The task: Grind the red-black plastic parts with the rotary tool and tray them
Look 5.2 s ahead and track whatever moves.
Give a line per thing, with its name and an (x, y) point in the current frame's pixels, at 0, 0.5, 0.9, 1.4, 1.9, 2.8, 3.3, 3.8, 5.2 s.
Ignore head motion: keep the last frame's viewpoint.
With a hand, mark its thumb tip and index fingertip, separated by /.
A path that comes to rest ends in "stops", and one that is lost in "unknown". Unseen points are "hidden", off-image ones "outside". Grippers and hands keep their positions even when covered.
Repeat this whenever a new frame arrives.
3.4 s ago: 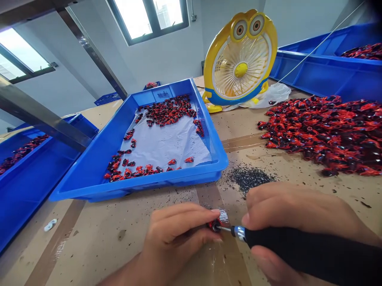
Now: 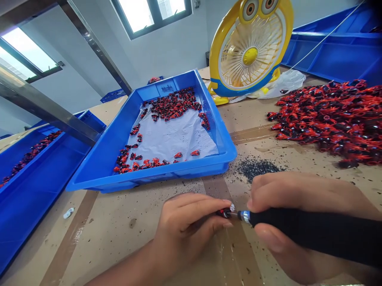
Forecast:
black rotary tool: (312, 231) (329, 225) (348, 233) (343, 236) (326, 235) (320, 228) (321, 232) (321, 221) (323, 226)
left hand: (234, 219)/(232, 207) (232, 215)/(229, 205) (233, 216)/(231, 209) (235, 216)/(236, 208) (234, 217)/(237, 209) (237, 221)/(236, 212) (239, 221)/(237, 213) (232, 218)/(233, 207) (238, 221)/(235, 211)
right hand: (231, 227)/(241, 212) (243, 224)/(255, 211) (263, 220)/(280, 219) (263, 211)/(267, 216) (256, 215)/(260, 217) (244, 211)/(259, 217) (254, 209)/(265, 221) (235, 211)/(244, 206) (266, 208)/(268, 215)

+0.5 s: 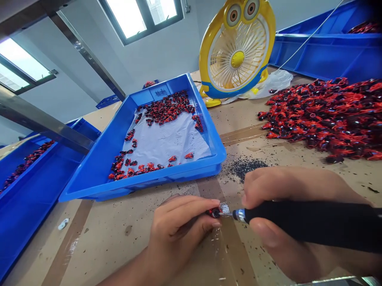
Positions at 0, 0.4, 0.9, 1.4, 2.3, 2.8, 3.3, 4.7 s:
black rotary tool: (307, 222) (320, 230) (316, 233) (303, 233) (298, 226) (299, 229) (303, 218) (300, 224)
small red-black plastic part: (214, 212) (214, 214) (217, 215) (217, 215) (218, 218) (221, 218) (217, 214) (217, 215)
left hand: (223, 217)/(220, 207) (223, 218)/(222, 211) (224, 218)/(226, 209) (225, 219)/(228, 210) (227, 223)/(227, 214) (229, 222)/(228, 215) (224, 220)/(224, 208) (227, 222)/(226, 213)
right hand: (230, 226)/(242, 213) (247, 221)/(261, 219) (247, 212)/(250, 217) (241, 216)/(245, 218) (230, 213)/(245, 218) (239, 210)/(250, 222) (224, 213)/(234, 207) (251, 209)/(252, 216)

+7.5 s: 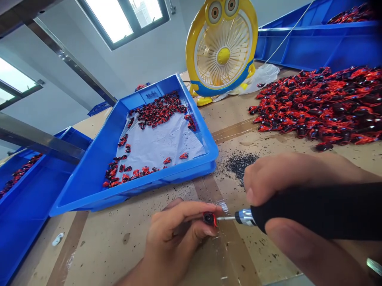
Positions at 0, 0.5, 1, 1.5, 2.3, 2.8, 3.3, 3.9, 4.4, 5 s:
black rotary tool: hidden (299, 216) (296, 224) (290, 227) (291, 226) (301, 217) (302, 227) (295, 230) (287, 227) (296, 232)
left hand: (222, 224)/(219, 213) (220, 220)/(220, 211) (220, 218)/(223, 218) (215, 213)/(221, 216) (216, 216)/(218, 213) (215, 217)/(216, 209) (227, 225)/(216, 216) (216, 227)/(215, 219) (219, 224)/(214, 216) (219, 215)/(216, 216)

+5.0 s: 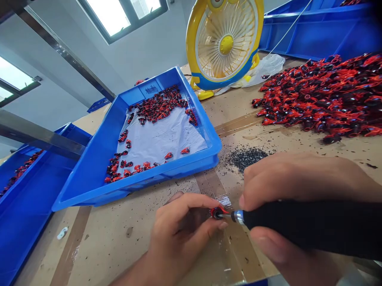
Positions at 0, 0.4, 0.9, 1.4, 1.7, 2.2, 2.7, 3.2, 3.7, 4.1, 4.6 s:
black rotary tool: (307, 225) (305, 221) (305, 221) (303, 212) (305, 217) (308, 222) (307, 217) hidden hidden (311, 211) (303, 212)
small red-black plastic part: (217, 213) (217, 212) (218, 211) (214, 208) (215, 210) (215, 210) (215, 208) (212, 207) (208, 205) (210, 209) (213, 207)
left hand: (222, 208)/(219, 210) (215, 209)/(217, 212) (212, 207)/(218, 210) (213, 207)/(217, 206) (211, 205)/(217, 204) (209, 206)/(218, 204) (211, 205)/(215, 203) (211, 201)/(213, 201) (210, 207)/(208, 200) (218, 207)/(210, 206) (212, 203)/(214, 204)
right hand: (227, 239)/(246, 213) (230, 233)/(250, 216) (245, 203)/(253, 209) (233, 209)/(242, 206) (245, 203)/(248, 209) (240, 205)/(246, 212) (244, 202)/(245, 211) unknown

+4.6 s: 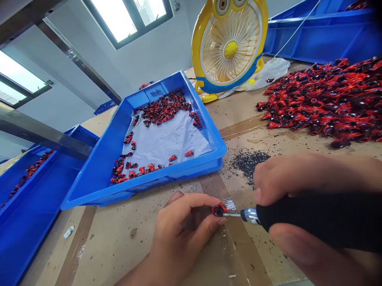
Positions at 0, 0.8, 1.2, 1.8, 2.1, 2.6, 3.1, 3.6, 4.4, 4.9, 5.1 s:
black rotary tool: (312, 218) (308, 219) (309, 213) (312, 211) (324, 193) (313, 202) (307, 197) (303, 206) (306, 195) (326, 182) (335, 194)
small red-black plastic part: (218, 211) (219, 210) (217, 208) (214, 204) (213, 205) (215, 207) (215, 205) (217, 207) (219, 207) (217, 205) (214, 206)
left hand: (217, 206)/(219, 208) (215, 206)/(220, 207) (212, 207)/(218, 207) (209, 202)/(215, 203) (214, 207)/(216, 203) (214, 210)/(214, 206) (213, 208)/(215, 205) (215, 206)/(218, 205) (215, 205)/(219, 204) (208, 204)/(217, 204) (211, 207)/(216, 203)
right hand: (271, 215)/(262, 206) (244, 208)/(248, 210) (246, 204)/(246, 209) (241, 199)/(246, 203) (252, 198)/(256, 187) (254, 205)/(257, 193) (245, 198)/(251, 199) (233, 203)/(237, 205) (233, 200)/(238, 199) (229, 201)/(235, 198) (243, 200)/(248, 198)

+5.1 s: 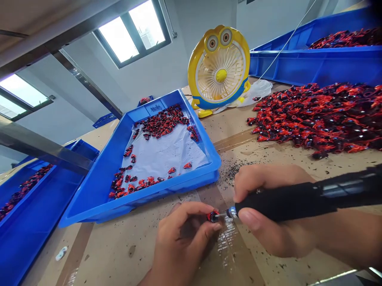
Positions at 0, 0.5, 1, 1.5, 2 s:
black rotary tool: (304, 200) (304, 202) (300, 210) (296, 211) (297, 209)
right hand: (236, 209)/(240, 207) (232, 222)/(241, 206) (239, 211)/(241, 212) (231, 213)/(232, 215) (229, 212)/(231, 213)

